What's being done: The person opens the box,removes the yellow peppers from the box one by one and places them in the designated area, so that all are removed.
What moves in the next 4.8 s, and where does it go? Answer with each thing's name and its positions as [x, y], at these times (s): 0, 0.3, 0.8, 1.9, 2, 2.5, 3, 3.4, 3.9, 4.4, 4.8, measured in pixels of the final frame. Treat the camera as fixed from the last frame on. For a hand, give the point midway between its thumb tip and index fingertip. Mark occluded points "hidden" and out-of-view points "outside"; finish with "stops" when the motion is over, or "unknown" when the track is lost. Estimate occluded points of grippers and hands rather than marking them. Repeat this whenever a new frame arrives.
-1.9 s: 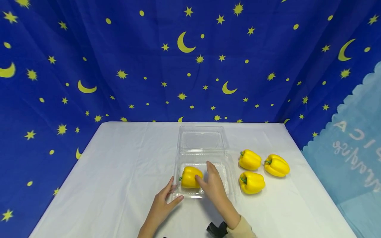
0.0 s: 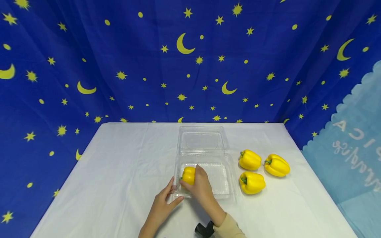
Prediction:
yellow bell pepper: [190, 177] [191, 176] [191, 175] [199, 168] [200, 167] [205, 166] [215, 163] [224, 162] [231, 161] [243, 161] [252, 162]
right hand: [187, 175] [188, 175] [190, 175] [198, 167] [199, 166] [204, 164] [215, 161] [225, 159] [233, 160] [244, 160] [252, 160]

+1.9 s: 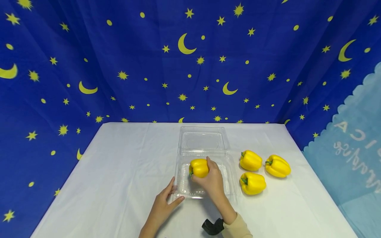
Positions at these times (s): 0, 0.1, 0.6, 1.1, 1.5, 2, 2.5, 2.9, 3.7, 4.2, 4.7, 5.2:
yellow bell pepper: [199, 168] [200, 168] [205, 166] [216, 164] [225, 162] [232, 161] [244, 162] [253, 162] [264, 165] [272, 167] [277, 171] [282, 178]
right hand: [198, 167] [200, 166] [205, 164] [216, 161] [226, 159] [233, 160] [245, 160] [252, 160] [266, 164] [274, 167] [280, 171] [285, 177]

